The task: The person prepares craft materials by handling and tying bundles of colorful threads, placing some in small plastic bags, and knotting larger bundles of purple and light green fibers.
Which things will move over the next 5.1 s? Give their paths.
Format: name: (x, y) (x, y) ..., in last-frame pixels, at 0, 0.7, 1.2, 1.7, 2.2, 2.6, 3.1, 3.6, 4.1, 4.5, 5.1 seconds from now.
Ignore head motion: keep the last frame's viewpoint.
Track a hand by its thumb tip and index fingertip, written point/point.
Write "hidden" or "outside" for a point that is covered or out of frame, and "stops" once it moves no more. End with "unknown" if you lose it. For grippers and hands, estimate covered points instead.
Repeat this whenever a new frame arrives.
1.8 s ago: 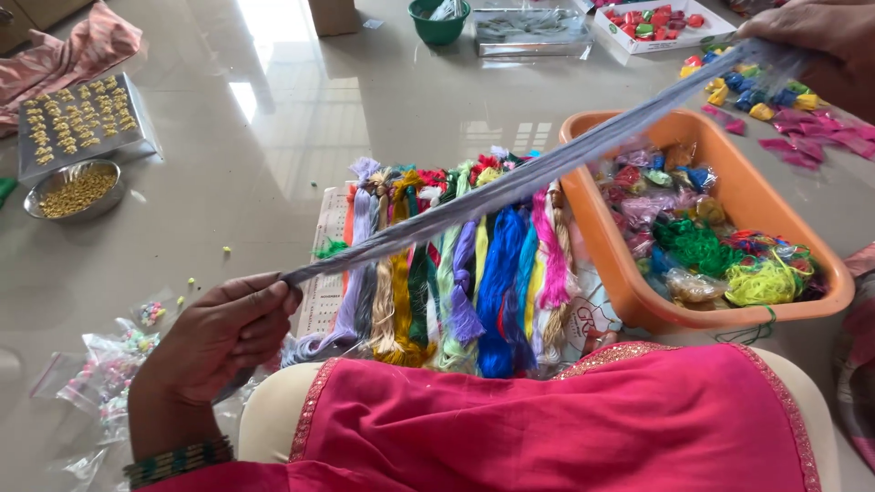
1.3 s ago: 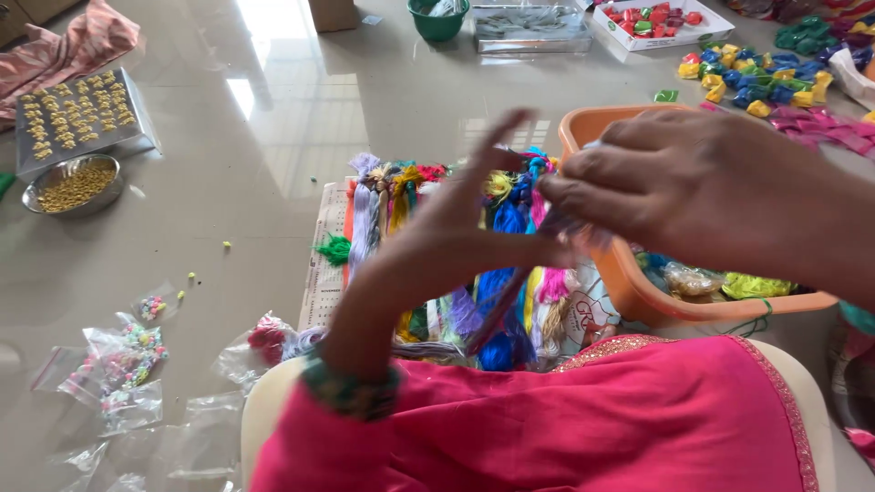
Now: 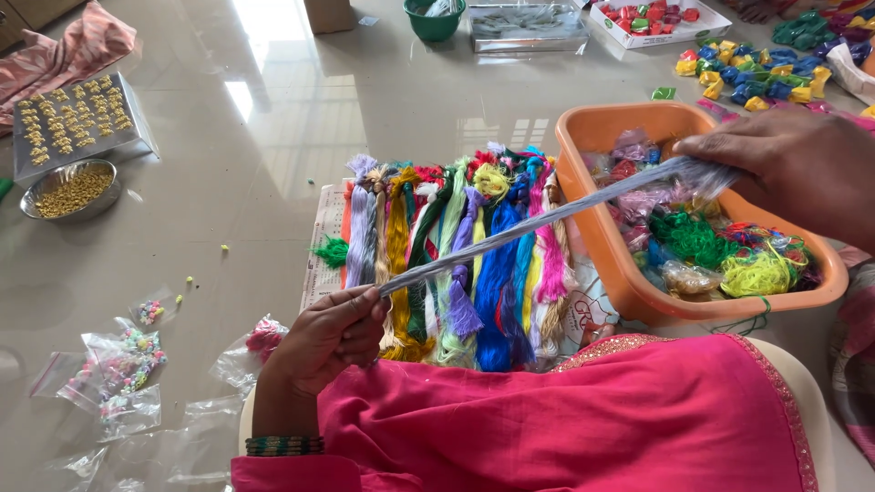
grey-lavender thread bundle: (520, 228) (560, 249) (511, 266) (542, 230) (460, 274) (422, 242) (456, 234) (489, 192) (487, 195) (493, 184) (476, 229)
left hand: (370, 292)/(376, 317) (395, 297)/(396, 279) (548, 263)/(519, 141) (480, 304)/(493, 325) (354, 282)/(366, 297) (366, 300)/(377, 309) (378, 268)/(389, 278) (403, 202)/(415, 210) (395, 209)/(410, 223) (386, 196)/(404, 211) (408, 232)/(425, 244)
right hand: (712, 184)/(679, 146) (733, 116)/(702, 83) (570, 232)/(530, 188) (655, 159)/(628, 143) (596, 273)/(572, 261) (510, 180)/(489, 158) (566, 210)/(560, 192) (604, 206)/(588, 184) (625, 204)/(600, 178) (639, 191)/(612, 163) (582, 236)/(557, 220)

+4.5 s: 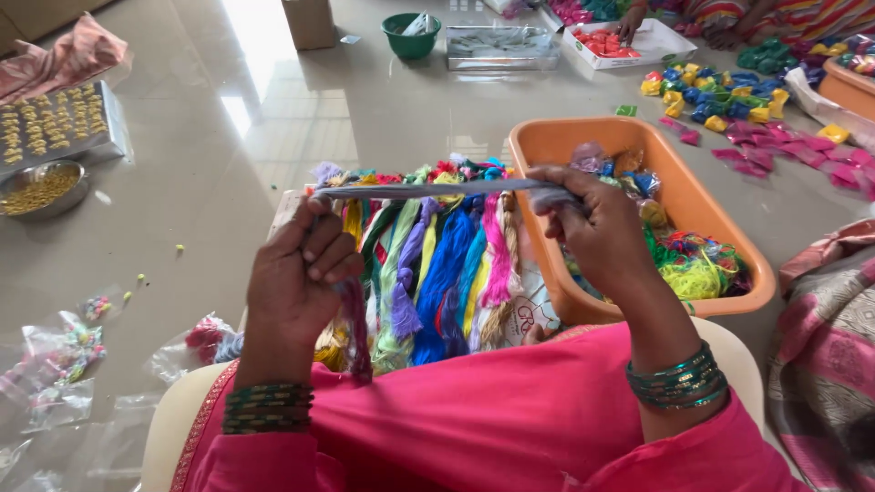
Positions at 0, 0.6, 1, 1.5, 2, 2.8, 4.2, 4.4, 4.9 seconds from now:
grey-lavender thread bundle: (410, 190) (414, 237) (435, 261) (465, 300) (455, 304) (389, 314) (407, 323) (411, 305) (423, 228)
left hand: (302, 200)/(317, 214) (337, 238)/(352, 249) (375, 282)/(385, 299) (266, 386)/(239, 391) (204, 355)/(199, 379) (402, 306)/(409, 315) (433, 321)/(430, 326) (424, 317)/(429, 313) (362, 344)/(346, 301)
right hand: (558, 200)/(532, 173) (525, 247)/(502, 231) (547, 239)/(531, 220) (560, 223)/(550, 212) (554, 228)/(543, 219) (553, 283)/(556, 260) (431, 317)/(414, 272) (451, 289)/(431, 289) (548, 109)/(524, 135)

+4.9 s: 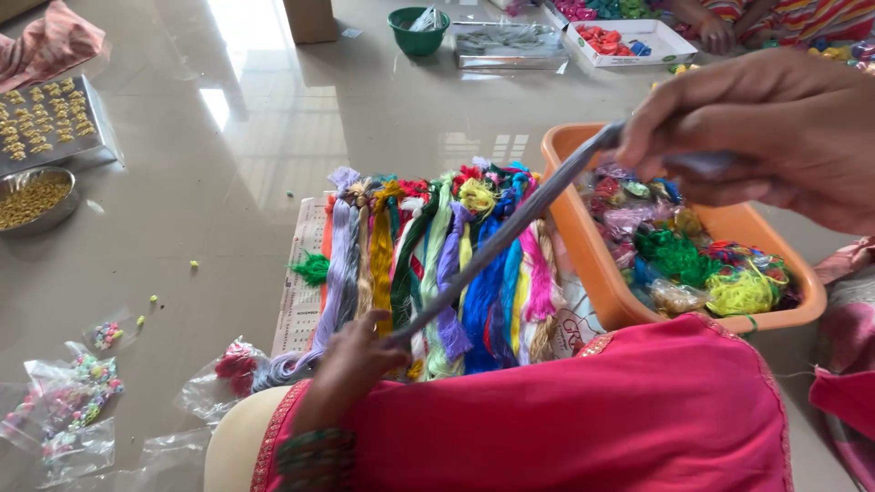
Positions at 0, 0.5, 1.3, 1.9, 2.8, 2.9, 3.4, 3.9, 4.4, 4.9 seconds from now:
grey-lavender thread bundle: (492, 246) (482, 222) (499, 237) (446, 298) (479, 303) (464, 301) (435, 295) (448, 308) (432, 288) (443, 294)
left hand: (408, 360)/(386, 313) (509, 224)/(513, 230) (408, 316)/(422, 328) (318, 297)/(329, 296) (465, 321)/(479, 344) (456, 305)/(474, 325) (425, 284)/(453, 292) (444, 295)/(462, 312) (426, 281)/(448, 282) (451, 299)/(451, 298)
right hand: (673, 137)/(642, 162) (567, 193)/(542, 209) (705, 109)/(673, 122) (664, 328)/(628, 303) (552, 227)/(549, 230) (544, 272)/(536, 276) (490, 289)/(475, 296) (456, 315)/(425, 286) (460, 289)/(437, 291) (465, 295)/(458, 298)

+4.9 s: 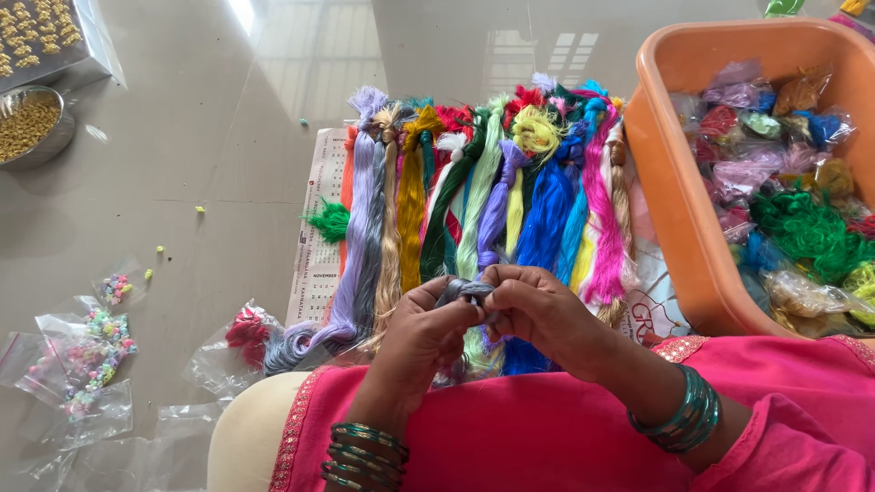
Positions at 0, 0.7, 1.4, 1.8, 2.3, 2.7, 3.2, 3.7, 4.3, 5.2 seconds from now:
grey-lavender thread bundle: (465, 291) (478, 285) (462, 286) (465, 281) (468, 280) (484, 282) (523, 306) (552, 321) (553, 311) (645, 283)
left hand: (475, 301)/(474, 297) (463, 295)/(472, 293) (441, 280)/(460, 293) (442, 280)/(456, 278) (447, 279)/(457, 288) (451, 282)/(464, 298) (465, 318)/(463, 319) (421, 326)/(455, 347) (397, 341)/(399, 352) (393, 429)/(423, 450)
right hand: (494, 294)/(484, 297) (505, 267)/(492, 281) (500, 271)/(489, 260) (490, 284)/(483, 274) (527, 241)/(520, 257) (559, 232)/(548, 257) (611, 326)/(595, 312) (683, 369)/(653, 332) (666, 362)/(646, 276) outside

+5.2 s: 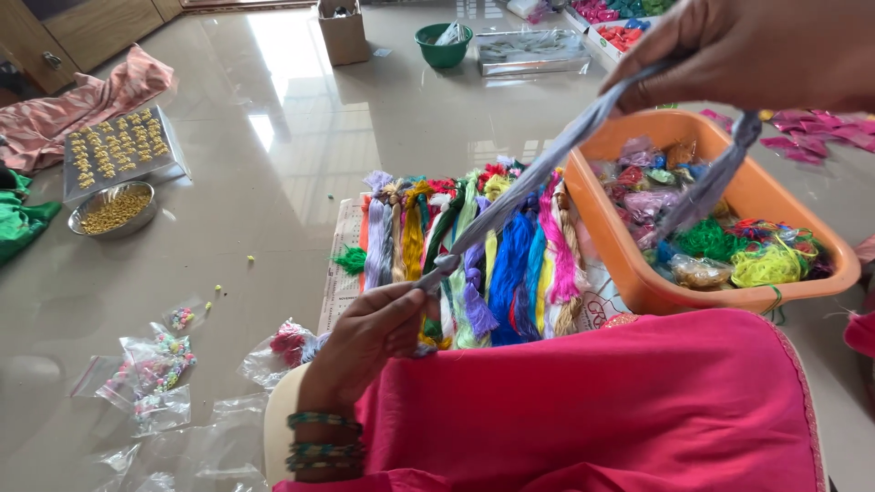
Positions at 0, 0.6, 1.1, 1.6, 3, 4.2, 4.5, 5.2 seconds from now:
grey-lavender thread bundle: (533, 178) (503, 269) (546, 268) (562, 258) (515, 282) (514, 291) stops
left hand: (415, 293)/(434, 312) (331, 290)/(348, 305) (378, 309)/(390, 326) (373, 316)/(384, 335) (498, 263)/(513, 285) (501, 261)/(511, 280) (499, 258)/(512, 277) (483, 280)/(482, 289)
right hand: (619, 98)/(610, 99) (639, 246)/(621, 245) (726, 213)/(714, 208) (777, 170)/(773, 165) (544, 268)/(522, 292) (566, 264)/(546, 240) (542, 292)/(525, 270) (586, 285)/(566, 273)

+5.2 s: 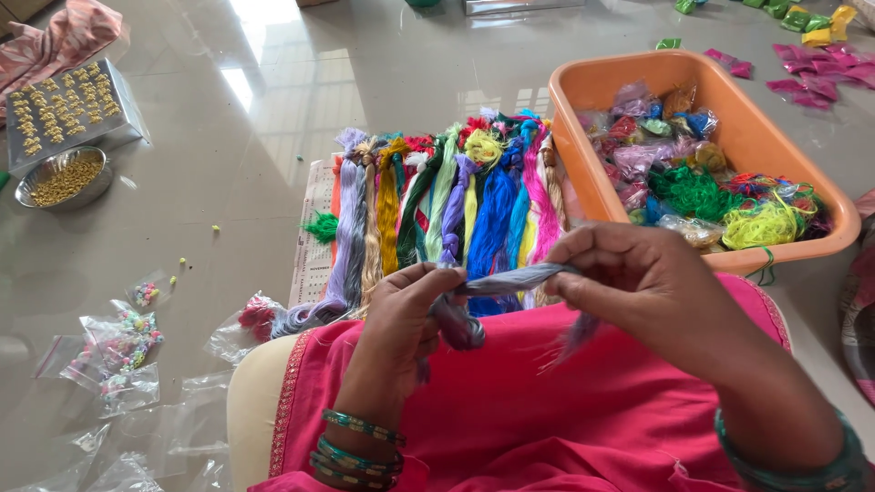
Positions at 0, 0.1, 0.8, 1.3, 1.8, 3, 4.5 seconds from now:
grey-lavender thread bundle: (485, 287) (479, 290) (467, 283) (477, 188) (466, 216) (471, 212) (450, 256)
left hand: (454, 274)/(454, 283) (439, 281)/(441, 287) (395, 280)/(406, 277) (388, 230)/(392, 225) (408, 251)/(413, 244) (388, 252)/(397, 263) (433, 249)/(439, 253)
right hand: (565, 283)/(543, 268) (581, 281)/(565, 266) (608, 272)/(602, 269) (615, 110)/(610, 94) (541, 168)/(539, 163) (563, 158)/(564, 153) (451, 237)/(451, 264)

